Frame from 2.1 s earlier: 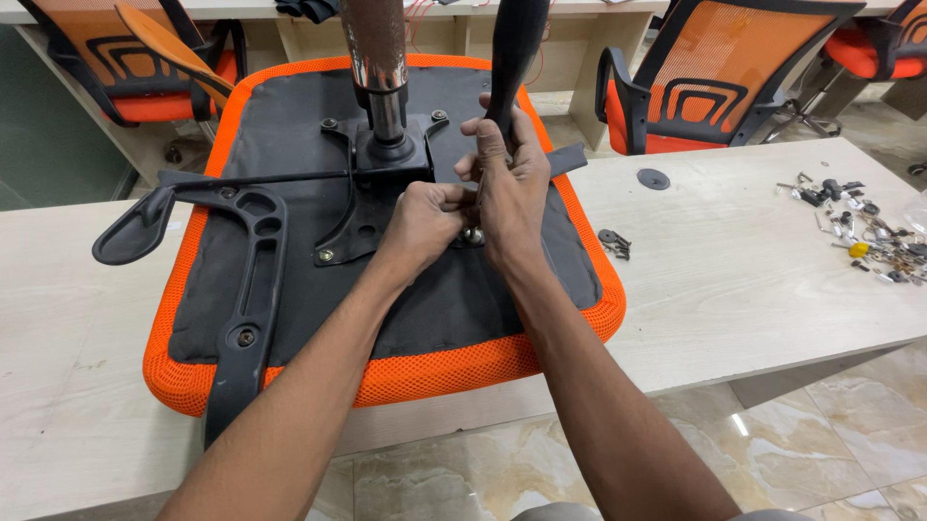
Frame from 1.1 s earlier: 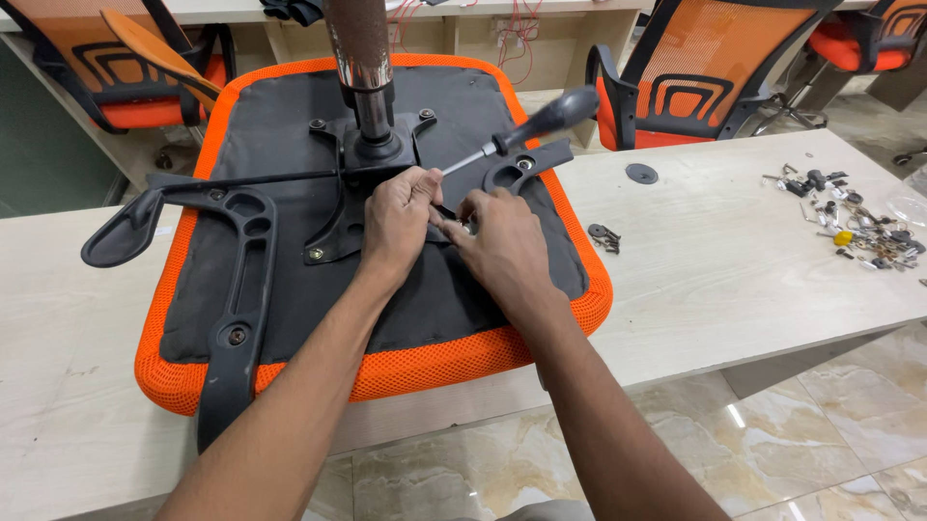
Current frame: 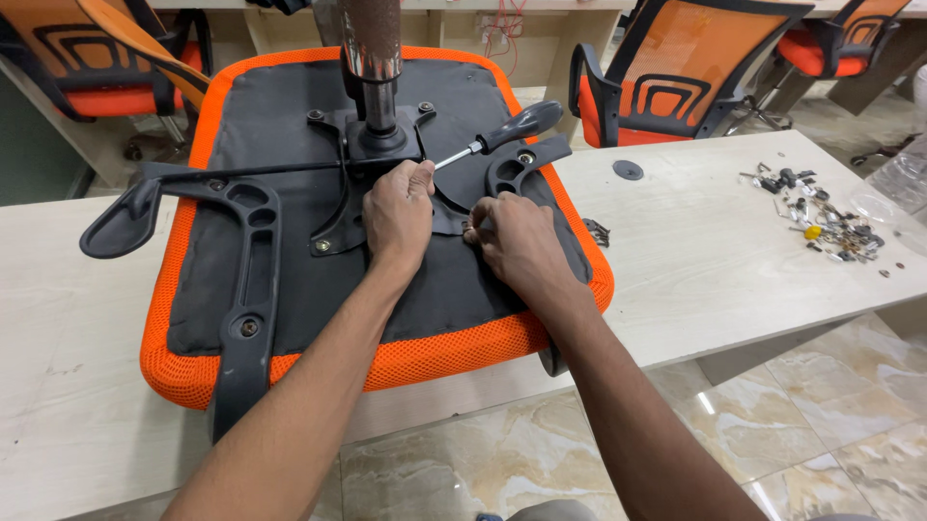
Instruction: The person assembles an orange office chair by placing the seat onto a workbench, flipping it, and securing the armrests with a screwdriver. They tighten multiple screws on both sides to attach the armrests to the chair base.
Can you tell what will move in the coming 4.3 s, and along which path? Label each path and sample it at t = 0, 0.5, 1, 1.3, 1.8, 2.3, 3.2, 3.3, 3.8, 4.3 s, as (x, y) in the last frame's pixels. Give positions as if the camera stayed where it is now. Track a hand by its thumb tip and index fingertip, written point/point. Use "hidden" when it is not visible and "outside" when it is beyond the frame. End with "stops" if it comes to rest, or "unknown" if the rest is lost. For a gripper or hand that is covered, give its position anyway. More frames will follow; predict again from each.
black-handled screwdriver: (490, 140) (513, 150) (740, 169) (735, 246) (659, 259) (647, 268) (681, 236) (685, 228) (606, 350) (416, 170)
metal bolt: hidden hidden hidden hidden hidden (698, 255) (679, 260) stops
small silver washer: (468, 229) hidden hidden hidden hidden (674, 264) stops
left hand: (427, 159)/(424, 193) (447, 175)/(446, 209) (677, 205)/(656, 240) (684, 267)/(675, 300) (628, 279)/(628, 304) (632, 295)/(635, 317) (671, 290)/(676, 307) (674, 295)/(680, 309) (615, 424)/(617, 408) (378, 331)/(373, 321)
right hand: (473, 234)/(475, 231) (569, 182)/(568, 191) (662, 259)/(663, 266) (692, 303)/(690, 306) (692, 273)/(691, 277) (707, 257)/(694, 250) (691, 217)/(669, 225) (697, 216)/(677, 227) (644, 372)/(612, 379) (400, 183)/(380, 165)

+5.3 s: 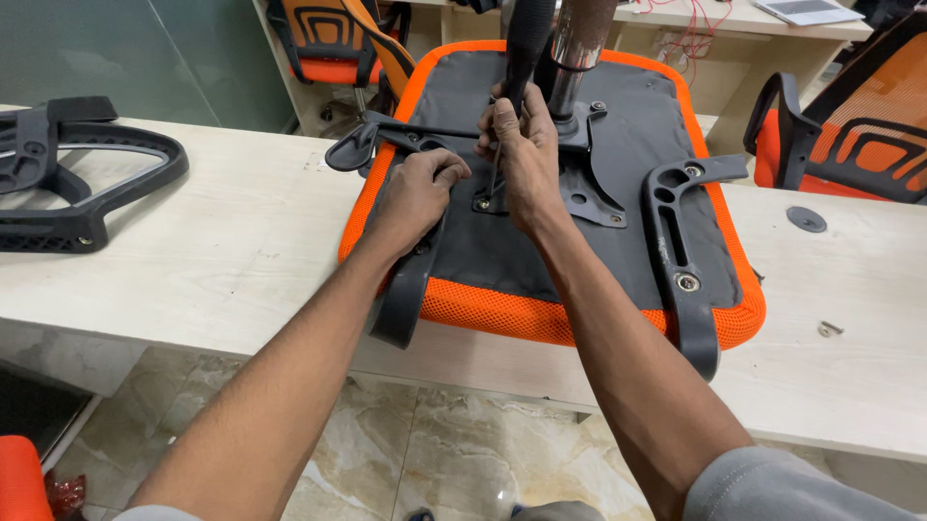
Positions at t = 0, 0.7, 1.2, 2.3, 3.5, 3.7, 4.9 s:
black-handled screwdriver: (513, 95) (501, 97) (493, 101) (499, 93) (479, 88) (484, 91) (472, 94)
left hand: (460, 168)/(463, 172) (457, 175)/(463, 175) (480, 190)/(481, 181) (484, 193)/(487, 187) (485, 193)/(484, 190) (484, 190)/(488, 178) (492, 194)/(484, 184)
right hand: (499, 97)/(492, 92) (489, 102)/(481, 99) (477, 109)/(479, 99) (507, 44)/(500, 102) (454, 67)/(460, 71) (465, 74)/(470, 67) (460, 93)/(480, 80)

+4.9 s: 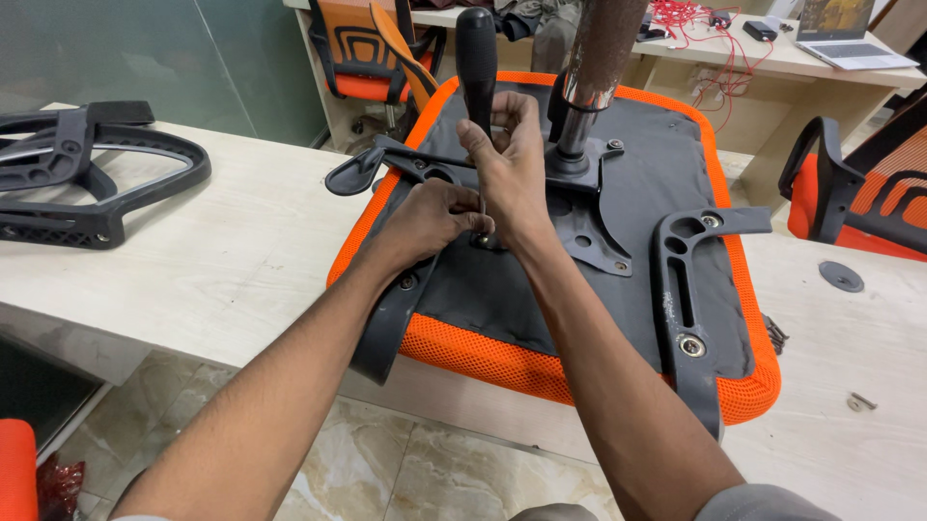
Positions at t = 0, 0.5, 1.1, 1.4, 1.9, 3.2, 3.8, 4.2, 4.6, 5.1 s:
right hand: (465, 120)/(488, 108) (472, 122)/(473, 114) (471, 128)/(469, 118) (462, 134)/(467, 126) (470, 131)/(471, 117) (478, 129)/(469, 124) (485, 130)/(474, 119) (473, 124)/(462, 123) (472, 131)/(477, 115) (464, 130)/(476, 113)

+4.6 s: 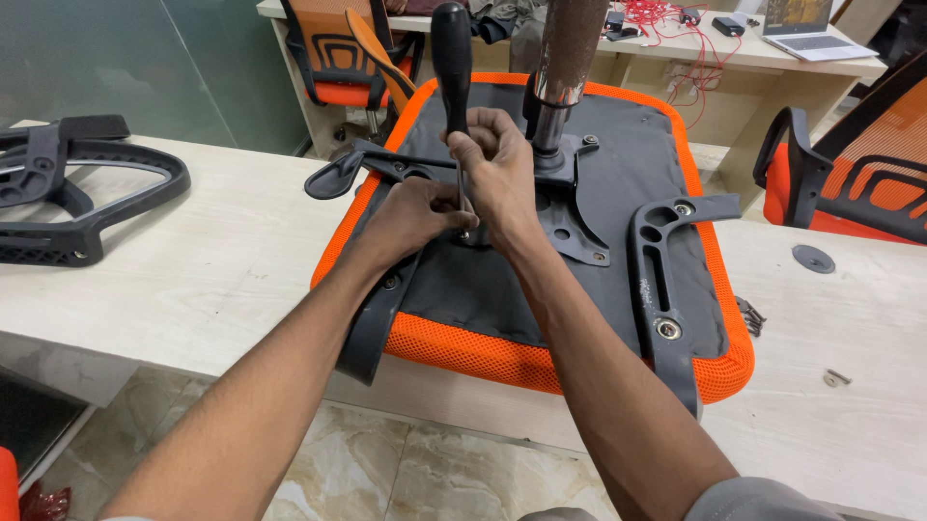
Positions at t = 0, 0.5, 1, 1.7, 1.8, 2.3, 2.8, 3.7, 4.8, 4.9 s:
black-handled screwdriver: (456, 119) (459, 117) (453, 121) (462, 117) (456, 118) (451, 117) (426, 128) (454, 138) stops
left hand: (473, 227)/(462, 222) (475, 225)/(463, 217) (480, 231)/(463, 223) (474, 228)/(463, 223) (477, 227)/(470, 218) (473, 227)/(465, 222) (457, 185)/(459, 211) (431, 167)/(419, 201) stops
right hand: (453, 134)/(458, 117) (445, 133)/(457, 116) (449, 137)/(447, 126) (450, 133)/(458, 112) (450, 128)/(456, 106) (444, 130)/(452, 124) (447, 136)/(435, 130) (455, 237)/(455, 217) (462, 237)/(448, 228) (458, 235)/(454, 220)

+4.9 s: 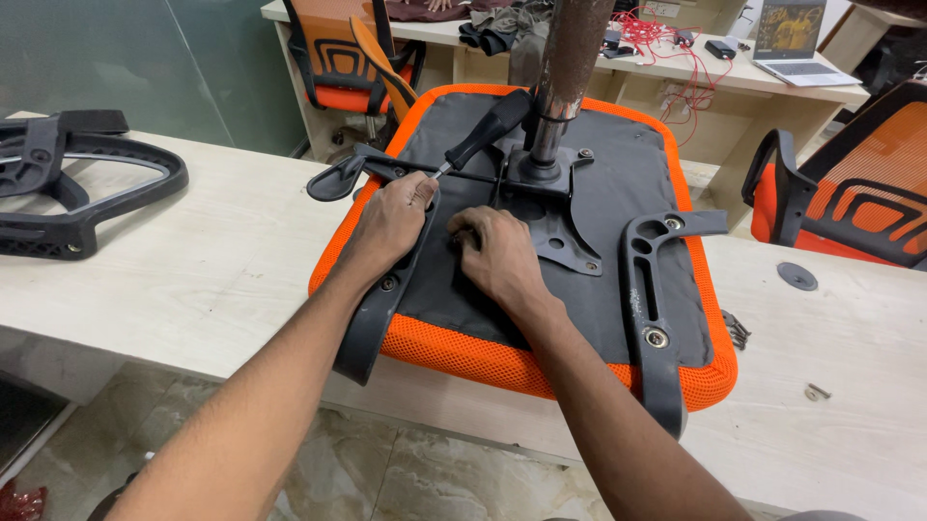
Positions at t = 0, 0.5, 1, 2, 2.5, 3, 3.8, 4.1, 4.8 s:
right hand: (460, 241)/(457, 227) (456, 242)/(469, 230) (464, 246)/(450, 236) (464, 246)/(463, 236) (469, 244)/(455, 236) (469, 250)/(456, 240) (461, 241)/(459, 233) (461, 241)/(468, 230) (505, 224)/(502, 223)

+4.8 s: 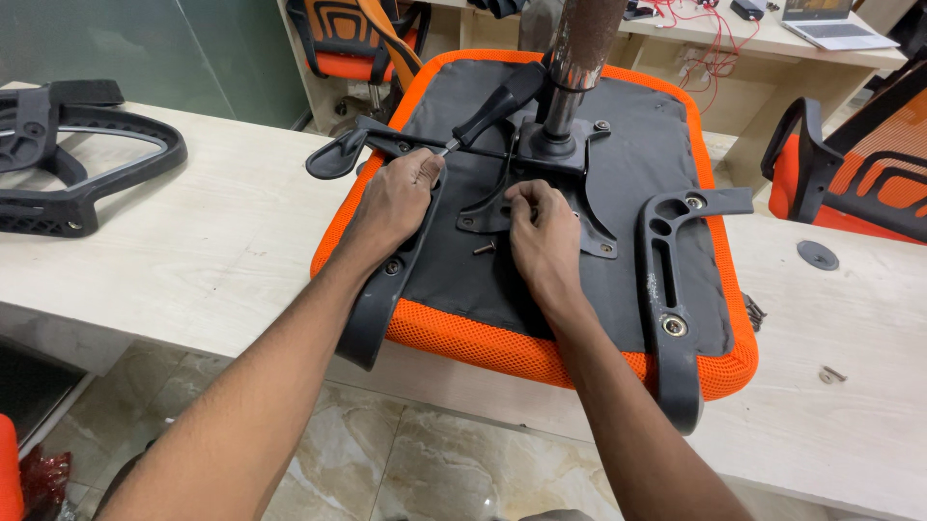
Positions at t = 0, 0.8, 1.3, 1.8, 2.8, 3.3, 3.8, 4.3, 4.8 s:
black-handled screwdriver: (471, 129) (477, 128) (479, 124) (484, 127) (541, 210) (746, 357) (828, 388) (766, 370) (748, 369)
metal bolt: (485, 247) hidden hidden hidden (554, 297) hidden hidden hidden hidden
left hand: (444, 153)/(425, 192) (448, 153)/(434, 189) (448, 150)/(438, 187) (453, 153)/(438, 189) (509, 258)/(486, 284) (718, 434)/(673, 436) (794, 430)/(777, 424) (764, 401)/(747, 408) (749, 398)/(737, 415)
right hand: (512, 199)/(509, 198) (564, 204)/(554, 198) (624, 216)/(607, 203) (581, 219)/(586, 221) (553, 260)/(547, 267) (772, 346)/(776, 360) (769, 384)/(755, 384) (820, 372)/(803, 348) (808, 373)/(799, 342)

